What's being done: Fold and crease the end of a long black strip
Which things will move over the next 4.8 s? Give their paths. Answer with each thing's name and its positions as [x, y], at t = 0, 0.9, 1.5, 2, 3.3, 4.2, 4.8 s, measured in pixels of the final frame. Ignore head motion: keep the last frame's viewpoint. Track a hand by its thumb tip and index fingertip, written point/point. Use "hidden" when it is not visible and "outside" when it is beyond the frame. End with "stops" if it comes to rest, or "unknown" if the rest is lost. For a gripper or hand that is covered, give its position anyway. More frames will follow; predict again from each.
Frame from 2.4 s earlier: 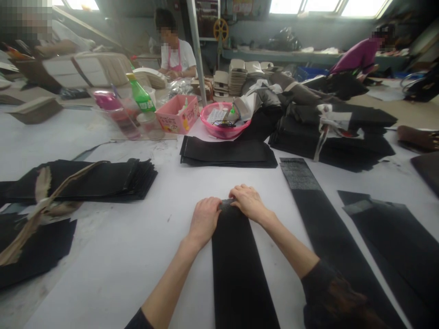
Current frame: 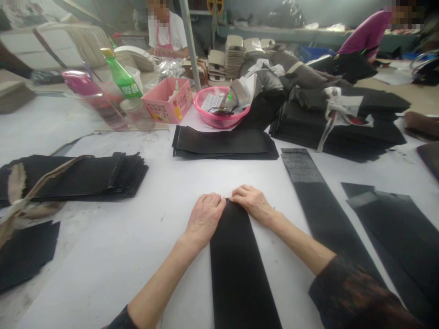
long black strip: [238, 265] [238, 266] [239, 266] [240, 265] [240, 270] [239, 266] [237, 255]
left hand: [221, 209]/[225, 202] [223, 209]/[230, 199] [223, 209]/[232, 199] [225, 209]/[234, 199] [209, 206]/[215, 200] [209, 205]/[212, 204] [207, 210]/[216, 206]
right hand: [233, 202]/[231, 202] [238, 202]/[233, 200] [242, 200]/[237, 199] [243, 201]/[238, 198] [230, 203]/[220, 201] [230, 205]/[220, 201] [230, 208]/[222, 203]

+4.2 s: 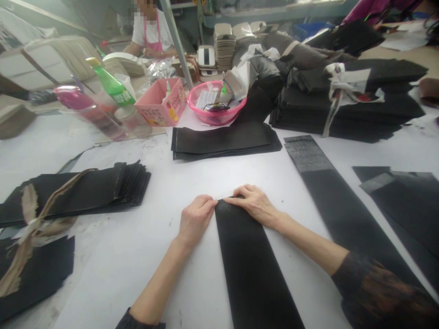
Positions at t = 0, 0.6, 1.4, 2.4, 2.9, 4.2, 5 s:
long black strip: [252, 265] [248, 254] [247, 248] [248, 247] [248, 247] [250, 254] [254, 278]
left hand: [215, 206]/[218, 204] [213, 211]/[222, 206] [215, 210]/[225, 200] [213, 214]/[220, 201] [214, 212]/[220, 201] [212, 212]/[218, 201] [213, 211]/[210, 200]
right hand: [236, 203]/[225, 200] [236, 206]/[228, 202] [236, 205]/[229, 203] [236, 205]/[226, 200] [235, 205]/[225, 199] [243, 202]/[237, 198] [241, 204]/[244, 200]

